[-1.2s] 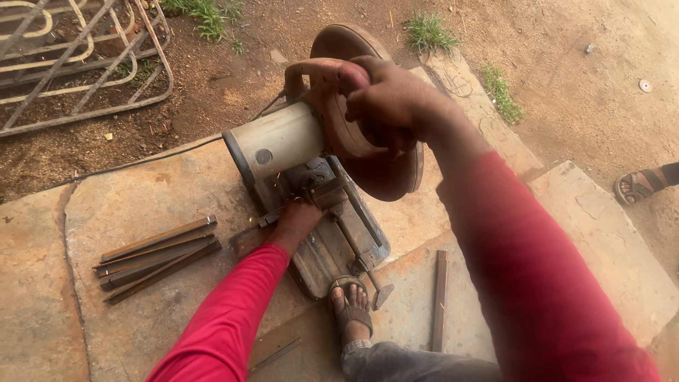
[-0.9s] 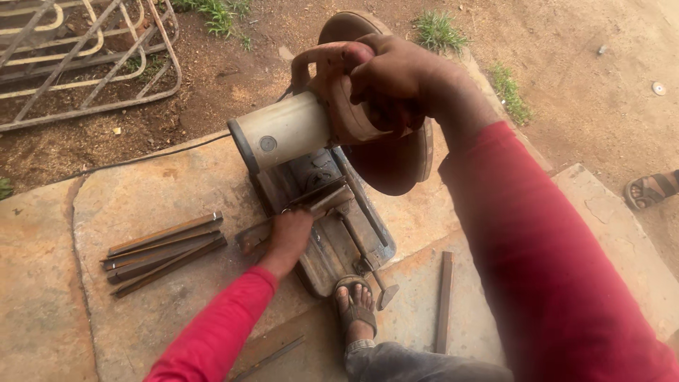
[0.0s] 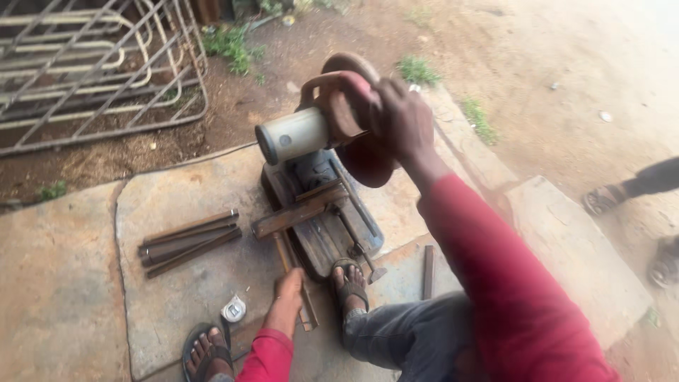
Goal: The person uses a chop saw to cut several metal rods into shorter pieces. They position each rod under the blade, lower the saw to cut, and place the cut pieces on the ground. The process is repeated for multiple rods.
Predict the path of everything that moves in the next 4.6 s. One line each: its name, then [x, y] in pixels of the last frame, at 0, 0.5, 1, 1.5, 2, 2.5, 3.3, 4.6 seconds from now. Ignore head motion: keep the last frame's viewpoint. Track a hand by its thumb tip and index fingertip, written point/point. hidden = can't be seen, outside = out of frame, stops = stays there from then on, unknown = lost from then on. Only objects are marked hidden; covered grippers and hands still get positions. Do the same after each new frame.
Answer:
chop saw with red handle: [329, 143] [325, 130] stops
short rusty angle iron piece: [295, 280] [261, 269] [354, 267] [321, 253] [358, 271] [420, 262] [392, 242] [396, 240]
left hand: [302, 263]/[301, 264] [276, 266]/[263, 254] [369, 276]/[354, 251] [334, 255]/[323, 245] [371, 271]/[360, 258] [425, 266]/[422, 261] [401, 242]/[397, 245] [398, 231]/[398, 240]
right hand: [379, 111]/[379, 95] outside outside [420, 379]/[419, 360] [411, 321]/[408, 306] [438, 363]/[434, 349] [491, 309]/[478, 299] [384, 278]/[381, 275]

